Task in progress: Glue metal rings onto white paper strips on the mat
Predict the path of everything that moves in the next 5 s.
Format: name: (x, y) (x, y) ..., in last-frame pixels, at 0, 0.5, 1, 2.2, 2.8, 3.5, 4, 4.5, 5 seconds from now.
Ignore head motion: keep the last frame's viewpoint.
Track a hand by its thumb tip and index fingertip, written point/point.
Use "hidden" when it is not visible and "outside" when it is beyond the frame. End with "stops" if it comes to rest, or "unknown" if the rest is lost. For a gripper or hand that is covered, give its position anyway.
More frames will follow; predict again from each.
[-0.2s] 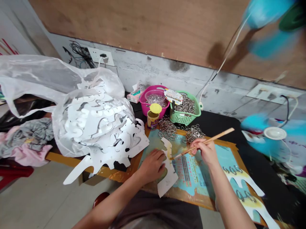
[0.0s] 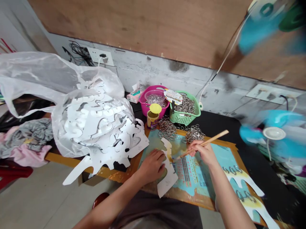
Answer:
wooden-handled glue brush: (200, 146) (201, 147) (202, 147) (206, 155) (207, 161) (216, 166) (221, 144) (170, 108) (194, 122)
left hand: (163, 164)/(167, 159) (162, 165)/(167, 159) (162, 165)/(166, 159) (168, 187)/(168, 157) stops
right hand: (191, 146)/(189, 149) (192, 148)/(190, 150) (195, 147)/(193, 149) (197, 153)/(195, 156) (197, 159)/(195, 162) (206, 162)/(204, 166) (218, 140)/(216, 138) (158, 110)/(163, 113) (187, 118)/(191, 122)

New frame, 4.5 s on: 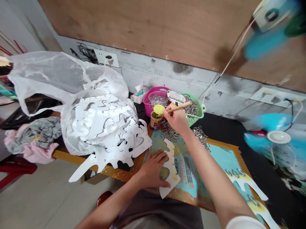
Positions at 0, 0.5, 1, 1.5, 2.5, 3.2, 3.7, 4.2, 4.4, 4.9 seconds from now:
wooden-handled glue brush: (175, 109) (198, 124) (211, 161) (211, 161) (213, 172) (220, 175) (211, 158) (211, 139) (199, 120) (195, 115)
right hand: (163, 111)/(167, 115) (191, 120)/(194, 124) (202, 162)/(202, 162) (203, 163)/(200, 163) (206, 171)/(204, 175) (212, 172)/(210, 176) (201, 155)/(199, 157) (199, 133)/(198, 135) (184, 115)/(184, 120) (186, 111)/(187, 116)

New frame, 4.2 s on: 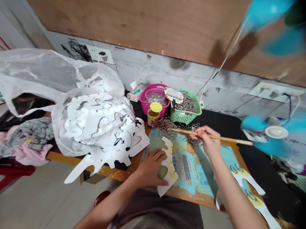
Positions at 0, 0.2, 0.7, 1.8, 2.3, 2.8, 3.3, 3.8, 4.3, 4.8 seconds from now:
wooden-handled glue brush: (208, 136) (195, 117) (192, 112) (207, 154) (203, 156) (202, 146) (206, 148) (208, 148) (206, 147) (205, 148)
right hand: (196, 130)/(195, 133) (181, 112)/(181, 117) (182, 108)/(184, 113) (199, 153)/(198, 155) (196, 154)/(196, 156) (194, 143)/(193, 146) (198, 144)/(196, 146) (199, 144)/(198, 146) (198, 142)/(196, 145) (195, 143)/(193, 146)

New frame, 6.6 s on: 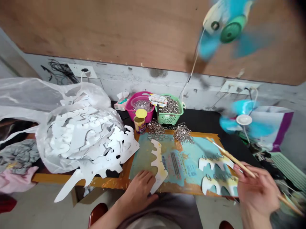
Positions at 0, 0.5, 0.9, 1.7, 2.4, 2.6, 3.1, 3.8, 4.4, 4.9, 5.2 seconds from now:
wooden-handled glue brush: (249, 172) (212, 176) (199, 162) (188, 155) (190, 155) (198, 163) (276, 181) (297, 205) (214, 140) (221, 150) (257, 163)
white notched paper strip: (160, 165) (160, 164) (159, 166) (160, 165) (160, 166) (160, 166) (170, 154) (209, 134) (204, 140) (202, 147) (207, 144)
left hand: (157, 196)/(154, 186) (150, 189)/(148, 192) (152, 144)/(153, 142) (151, 144)/(153, 142) (152, 144)/(154, 142) (152, 144)/(154, 142) (179, 134)/(178, 136) (199, 132)/(200, 132) (196, 137)/(195, 136) (191, 151)/(190, 151) (192, 142)/(195, 144)
right hand: (264, 175)/(251, 170) (220, 169)/(201, 163) (208, 157)/(193, 152) (183, 151)/(183, 154) (186, 153)/(184, 155) (194, 159)/(193, 163) (285, 186)/(276, 177) outside/(290, 194) (214, 146)/(211, 143) (223, 150)/(218, 149) (247, 165)/(246, 163)

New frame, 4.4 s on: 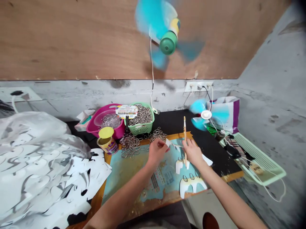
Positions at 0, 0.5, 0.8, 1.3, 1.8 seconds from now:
wooden-handled glue brush: (185, 141) (192, 149) (216, 156) (245, 184) (242, 183)
white notched paper strip: (175, 144) (177, 150) (180, 146) stops
left hand: (166, 146)/(165, 145) (167, 158)/(166, 159) (167, 148)/(170, 150) (170, 143)/(173, 143) (169, 149)/(172, 150)
right hand: (186, 147)/(183, 145) (193, 149)/(190, 149) (210, 160)/(209, 159) (232, 181)/(236, 183) (228, 181)/(233, 183)

